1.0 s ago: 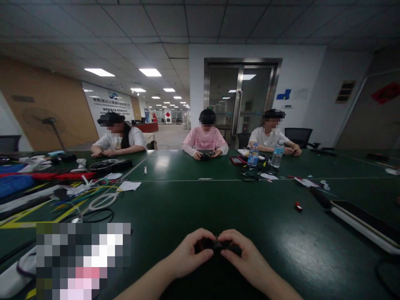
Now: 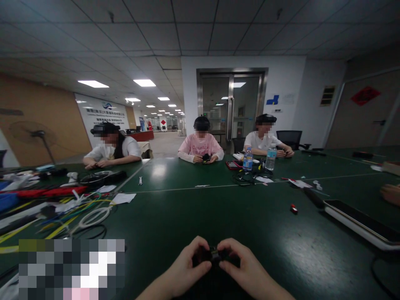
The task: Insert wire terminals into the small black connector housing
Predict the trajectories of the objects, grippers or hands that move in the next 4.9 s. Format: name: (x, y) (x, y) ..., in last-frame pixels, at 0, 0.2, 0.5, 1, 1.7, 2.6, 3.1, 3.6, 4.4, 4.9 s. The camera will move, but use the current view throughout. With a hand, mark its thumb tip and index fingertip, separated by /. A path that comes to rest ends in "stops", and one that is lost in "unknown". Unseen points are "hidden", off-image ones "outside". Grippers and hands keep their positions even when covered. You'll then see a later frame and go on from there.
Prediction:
left hand: (212, 266)/(210, 255) (210, 267)/(208, 257) (210, 269)/(212, 259) (212, 268)/(214, 267) (209, 270)/(211, 251) (210, 272)/(214, 248) stops

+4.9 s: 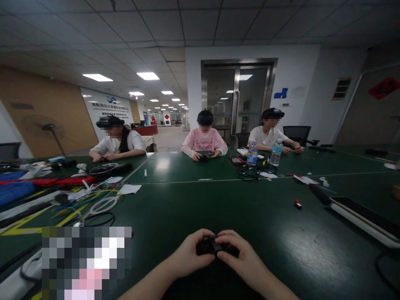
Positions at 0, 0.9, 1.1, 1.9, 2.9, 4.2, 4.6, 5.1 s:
small metal wire terminal: (217, 247) (240, 222) (244, 220) (233, 228) (218, 248) (219, 244) (218, 245) (218, 248)
right hand: (219, 253)/(215, 244) (238, 227)/(237, 215) (243, 224)/(240, 212) (232, 234)/(230, 223) (222, 255)/(215, 247) (226, 250)/(220, 235) (227, 252)/(220, 238) (226, 255)/(220, 238)

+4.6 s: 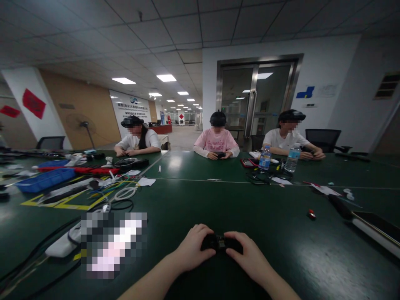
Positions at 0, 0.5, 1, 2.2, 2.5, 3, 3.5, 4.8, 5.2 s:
small metal wire terminal: (221, 243) (221, 246) (221, 244) (220, 247) (220, 247) (220, 247) (220, 246) (220, 247) (234, 234)
right hand: (229, 251)/(224, 237) (228, 253)/(224, 237) (228, 249)/(224, 238) (223, 255)/(219, 246) (222, 253)/(218, 246) (222, 254)/(218, 245) (222, 251)/(218, 242) (222, 252)/(218, 245) (234, 239)/(232, 232)

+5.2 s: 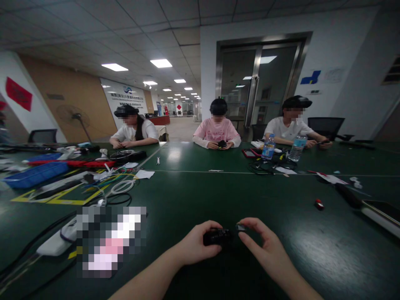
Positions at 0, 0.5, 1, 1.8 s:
small metal wire terminal: (241, 227) (254, 220) (254, 221) (229, 239)
right hand: (241, 232)/(238, 225) (252, 225)/(252, 217) (251, 226)/(250, 217) (230, 243)/(227, 235)

